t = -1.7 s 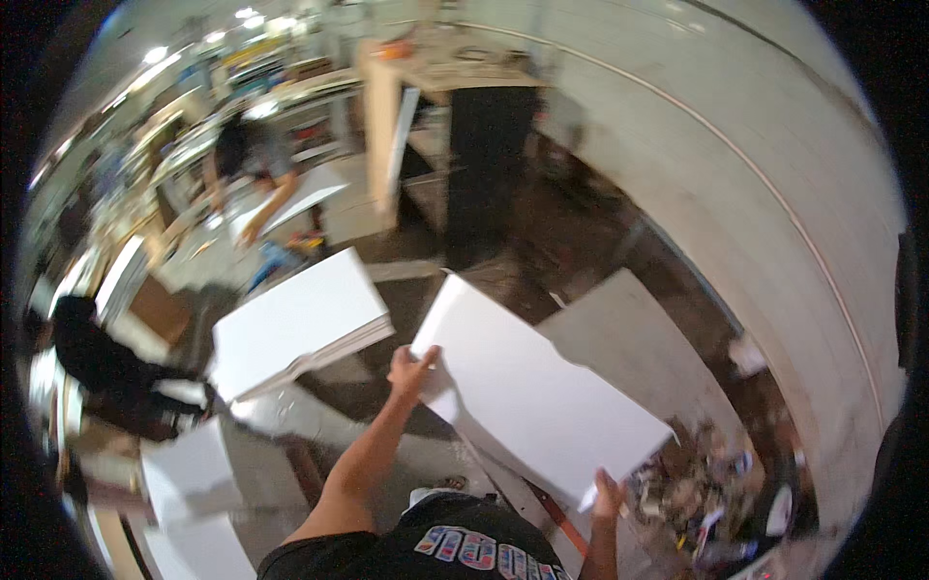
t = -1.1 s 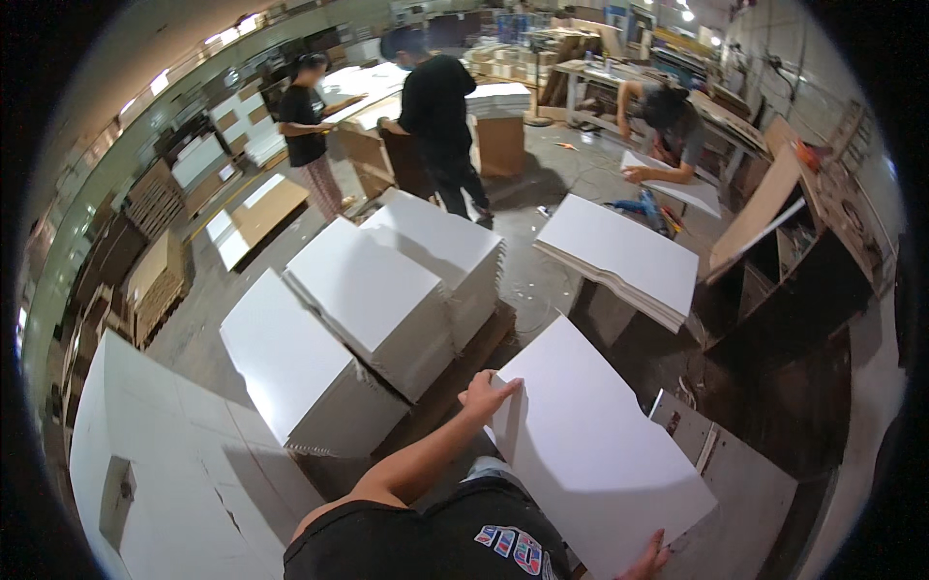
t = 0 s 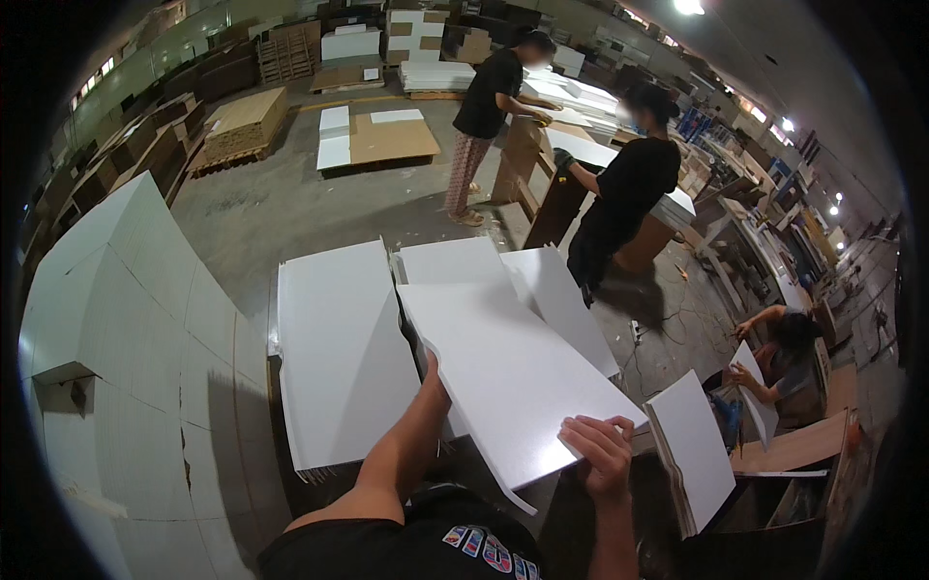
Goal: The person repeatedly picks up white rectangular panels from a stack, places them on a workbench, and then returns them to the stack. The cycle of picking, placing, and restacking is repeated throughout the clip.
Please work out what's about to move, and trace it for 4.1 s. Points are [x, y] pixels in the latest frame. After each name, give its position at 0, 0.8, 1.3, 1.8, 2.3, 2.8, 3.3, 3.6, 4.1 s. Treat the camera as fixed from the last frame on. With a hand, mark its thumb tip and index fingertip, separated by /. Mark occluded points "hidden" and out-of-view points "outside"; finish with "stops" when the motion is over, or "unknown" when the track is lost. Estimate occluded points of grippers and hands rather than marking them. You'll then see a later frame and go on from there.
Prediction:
white notched rectangular panel: [515, 377] [476, 331] [481, 337] [481, 337] hidden hidden hidden hidden hidden
white notched rectangular panel: [694, 447] [694, 447] [694, 447] [694, 447] [683, 458] [667, 486] [668, 529] outside outside
left hand: [434, 324]/[458, 320] [429, 329]/[408, 320] [609, 417]/[598, 392] [695, 458]/[698, 441] [699, 431]/[705, 410] [679, 453]/[689, 435] [694, 489]/[679, 484] [665, 560]/[654, 557] outside
right hand: [577, 437]/[564, 433] [524, 405]/[517, 388] [596, 527]/[600, 515] [619, 556]/[621, 553] [646, 501]/[644, 500] [649, 487]/[634, 485] [654, 551]/[647, 544] outside outside

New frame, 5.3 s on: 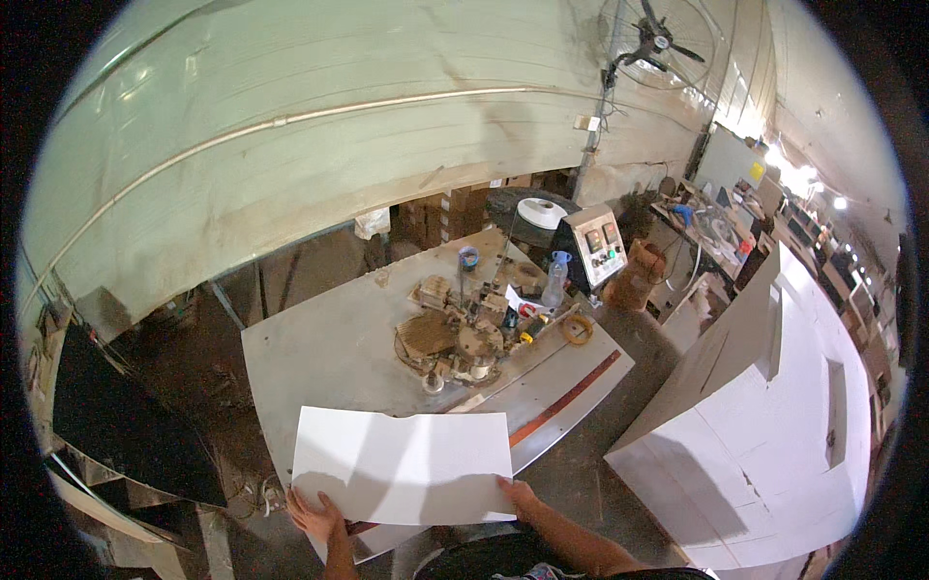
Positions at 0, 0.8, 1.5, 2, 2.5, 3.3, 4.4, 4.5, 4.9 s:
white notched rectangular panel: [402, 467] [548, 435] [535, 429] [508, 445] [477, 462] [421, 471] [375, 481] [371, 485] [350, 480]
left hand: [317, 494]/[291, 487] [495, 471]/[455, 476] [488, 475]/[451, 480] [443, 484]/[415, 491] [388, 488]/[358, 495] [412, 479]/[388, 485] [301, 509]/[272, 518] [300, 514]/[273, 526] [296, 531]/[284, 549]
right hand: [496, 477]/[490, 484] [631, 426]/[636, 410] [617, 407]/[619, 388] [599, 421]/[602, 399] [574, 450]/[580, 428] [535, 501]/[528, 455] [475, 508]/[460, 466] [469, 509]/[455, 467] [452, 479]/[445, 445]

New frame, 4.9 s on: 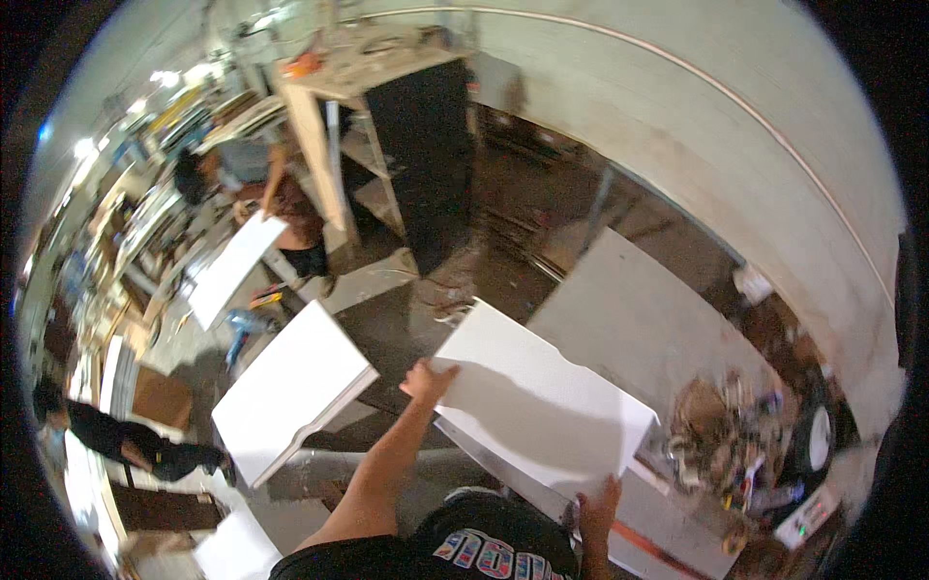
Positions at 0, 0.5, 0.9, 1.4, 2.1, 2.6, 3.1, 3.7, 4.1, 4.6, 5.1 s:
white notched rectangular panel: [537, 402] [547, 393] [508, 456] [427, 540] outside outside stops
white notched rectangular panel: [290, 389] [290, 389] [290, 389] [290, 389] [290, 389] [290, 389] [290, 389] [290, 389] [289, 388] [302, 398] [316, 421]
left hand: [458, 370]/[428, 362] [421, 381]/[410, 387] [402, 504]/[391, 503] outside outside outside outside/[347, 578] [295, 443]/[292, 436] [277, 382]/[249, 370] [286, 397]/[258, 381] [280, 409]/[280, 427]
right hand: [577, 497]/[609, 477] [662, 445]/[665, 443] [628, 438]/[620, 427] [522, 492]/[514, 478] outside outside [379, 556]/[378, 552] [398, 460]/[401, 458] [329, 448]/[329, 451] [284, 447]/[288, 446] [321, 470]/[326, 462]

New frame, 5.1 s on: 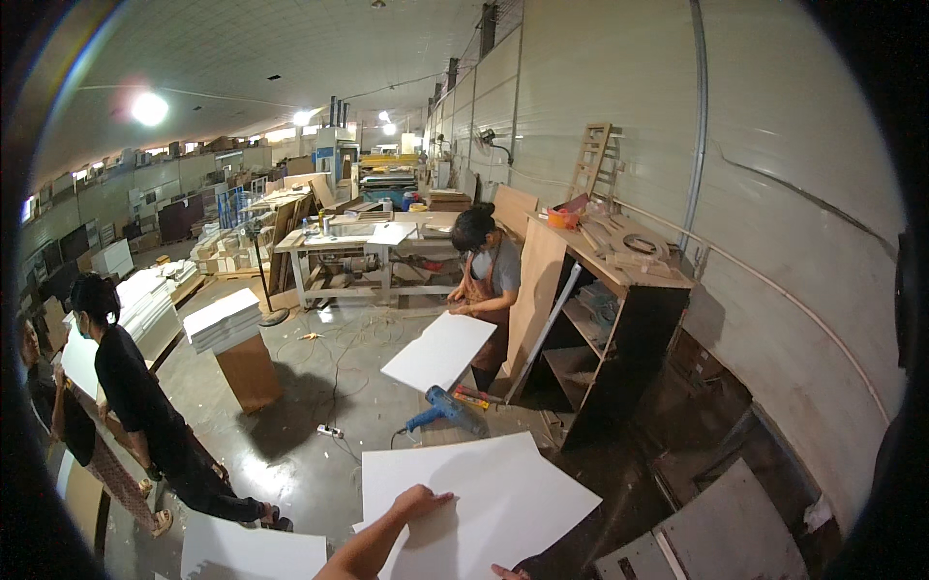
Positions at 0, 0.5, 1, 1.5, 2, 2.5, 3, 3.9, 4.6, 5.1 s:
white notched rectangular panel: [486, 525] [618, 554] outside outside outside outside outside outside outside hidden
left hand: [451, 498]/[428, 510] [569, 537]/[560, 551] outside outside/[644, 577] [671, 565]/[673, 548] [669, 548]/[670, 527] outside/[651, 564] outside/[645, 559] outside outside
right hand: [492, 566]/[492, 562] outside outside outside outside outside outside outside unknown

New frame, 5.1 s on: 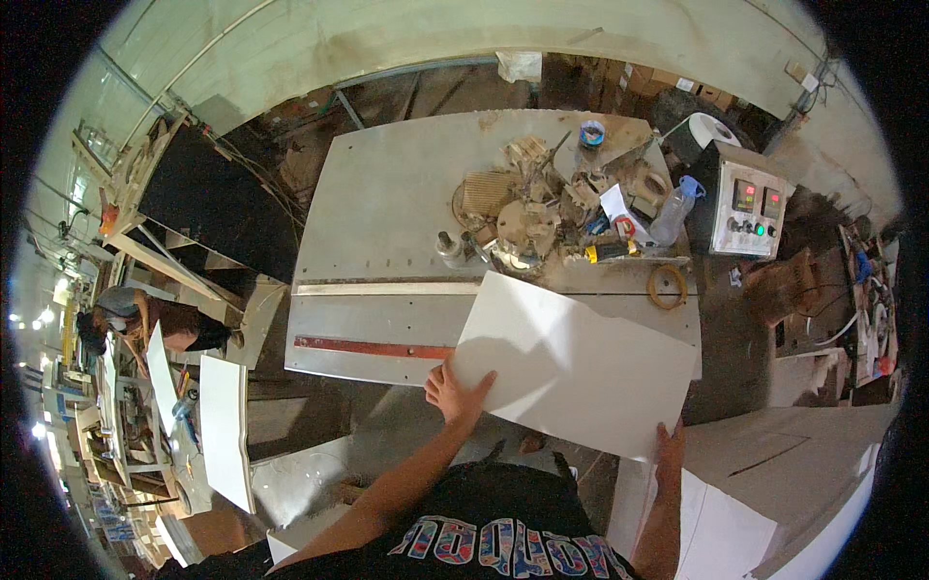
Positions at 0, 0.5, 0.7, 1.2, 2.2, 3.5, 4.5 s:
white notched rectangular panel: [572, 368] [550, 356] [540, 355] [504, 351] [445, 333] [372, 316] [340, 346]
left hand: [492, 378]/[450, 354] [461, 366]/[425, 356] [444, 358]/[411, 352] [397, 339]/[374, 335] [406, 341]/[389, 334] [311, 319]/[285, 314] [274, 424]/[285, 431]
right hand: [659, 423]/[673, 411] [645, 408]/[668, 389] [632, 407]/[656, 389] [594, 411]/[622, 389] [506, 419]/[553, 374] [429, 393]/[445, 337] [429, 296]/[436, 286]

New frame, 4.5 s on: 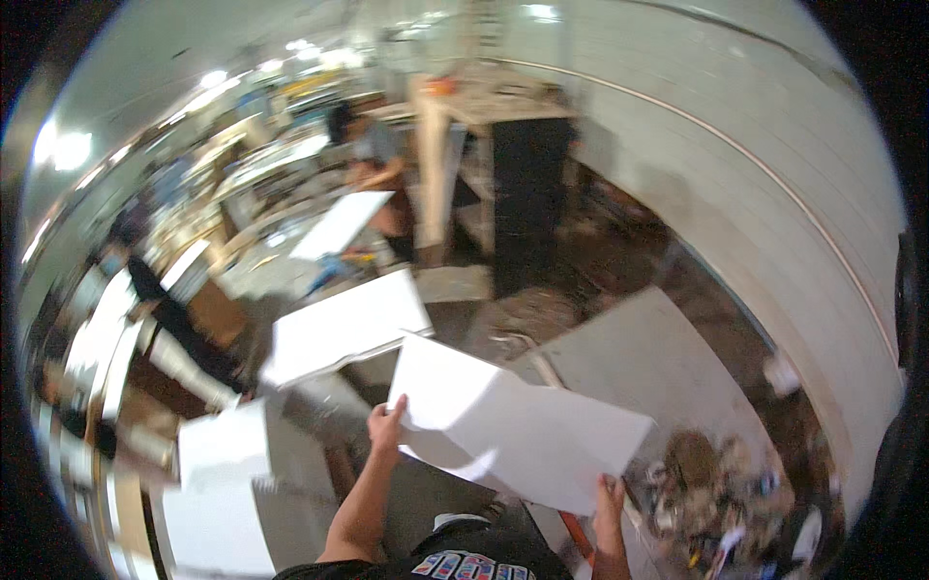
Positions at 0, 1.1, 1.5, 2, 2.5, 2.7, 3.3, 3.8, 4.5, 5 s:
white notched rectangular panel: [511, 423] [365, 510] [307, 492] [229, 516] [216, 522] [213, 522] [217, 523] [217, 523] [217, 523] hidden
left hand: [404, 399]/[397, 407] [272, 552]/[267, 557] [244, 529]/[235, 533] [281, 548]/[250, 541] [278, 559]/[245, 538] [269, 558]/[239, 542] [292, 540]/[287, 534] [341, 543]/[345, 541] [354, 399]/[353, 387] [337, 321]/[324, 306]
right hand: [603, 478]/[608, 473] [458, 487]/[454, 475] [367, 471]/[372, 465] [282, 493]/[281, 488] [257, 517]/[258, 515] [255, 519]/[258, 519] [316, 539]/[317, 536] [358, 533]/[368, 527] [376, 428]/[379, 428] [340, 383]/[345, 389]

